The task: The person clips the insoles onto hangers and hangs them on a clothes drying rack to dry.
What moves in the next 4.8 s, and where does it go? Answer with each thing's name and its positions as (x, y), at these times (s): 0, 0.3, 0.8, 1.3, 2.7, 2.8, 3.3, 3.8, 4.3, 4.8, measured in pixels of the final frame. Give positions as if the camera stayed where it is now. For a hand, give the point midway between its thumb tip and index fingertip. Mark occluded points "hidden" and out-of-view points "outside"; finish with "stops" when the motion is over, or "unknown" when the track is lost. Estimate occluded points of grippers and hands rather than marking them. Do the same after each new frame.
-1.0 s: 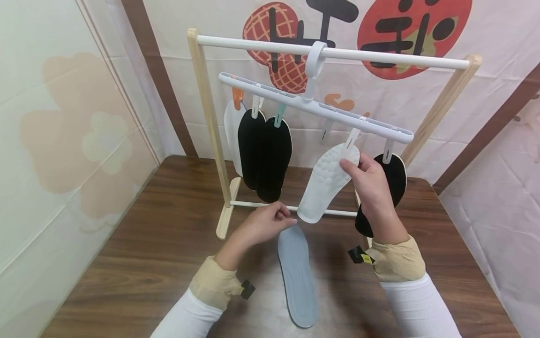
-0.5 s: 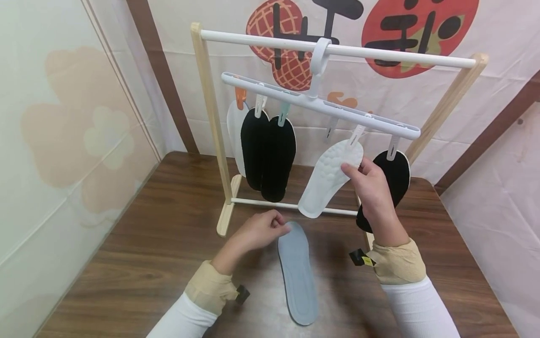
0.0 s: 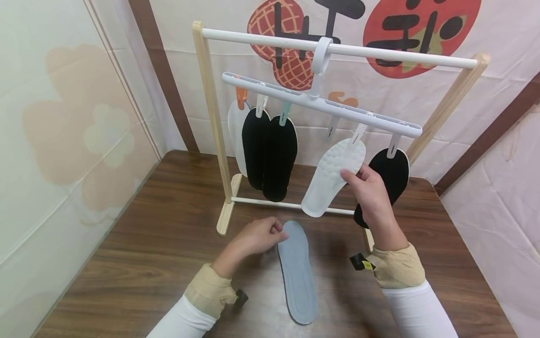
white textured insole: (331, 177) (333, 177) (337, 177) (340, 177) (342, 177) stops
left hand: (273, 233) (272, 237) (272, 241) (270, 245) (268, 252) (268, 251) (270, 249) (271, 247) (272, 247) (277, 245)
right hand: (331, 168) (331, 171) (330, 178) (329, 185) (328, 192) (329, 193) (328, 195) (328, 199) (331, 202) (331, 209)

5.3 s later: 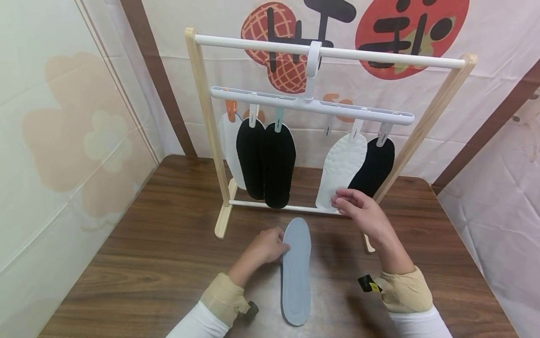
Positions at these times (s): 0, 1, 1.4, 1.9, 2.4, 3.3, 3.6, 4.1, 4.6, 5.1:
gray-blue insole: (296, 271) (291, 267) (291, 266) (290, 264) (289, 263) (289, 259) (289, 257) (291, 251) (292, 247) (295, 243)
left hand: (275, 245) (274, 238) (274, 238) (274, 236) (273, 234) (272, 230) (273, 227) (274, 222) (275, 218) (278, 214)
right hand: (324, 197) (320, 192) (319, 191) (319, 190) (318, 188) (317, 179) (317, 176) (317, 169) (317, 163) (319, 160)

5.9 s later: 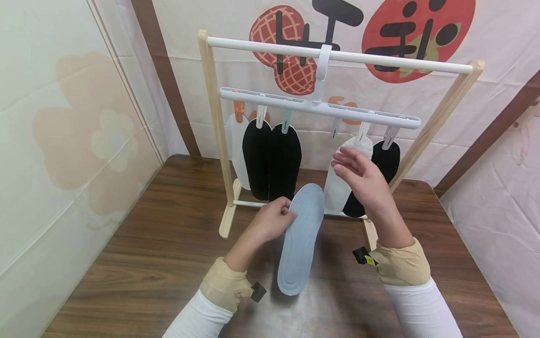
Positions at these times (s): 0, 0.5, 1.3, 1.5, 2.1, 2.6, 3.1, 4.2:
gray-blue insole: (300, 239) (299, 236) (300, 234) (300, 233) (302, 231) (303, 228) (305, 224) (306, 214)
left hand: (284, 211) (281, 209) (283, 206) (283, 206) (284, 204) (286, 201) (288, 196) (289, 186)

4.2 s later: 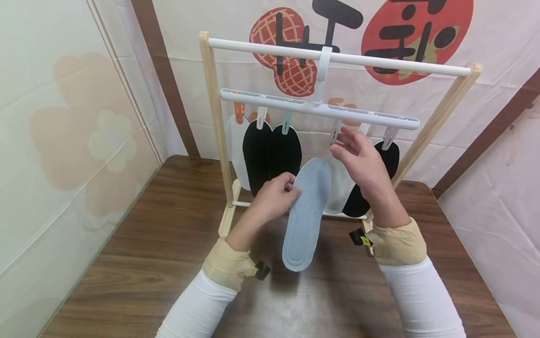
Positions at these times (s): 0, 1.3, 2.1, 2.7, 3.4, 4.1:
gray-blue insole: (306, 215) (307, 205) (311, 201) (311, 197) (315, 192) (316, 189)
left hand: (289, 187) (289, 178) (292, 174) (294, 172) (296, 167) (298, 165)
right hand: (325, 137) (326, 120) stops

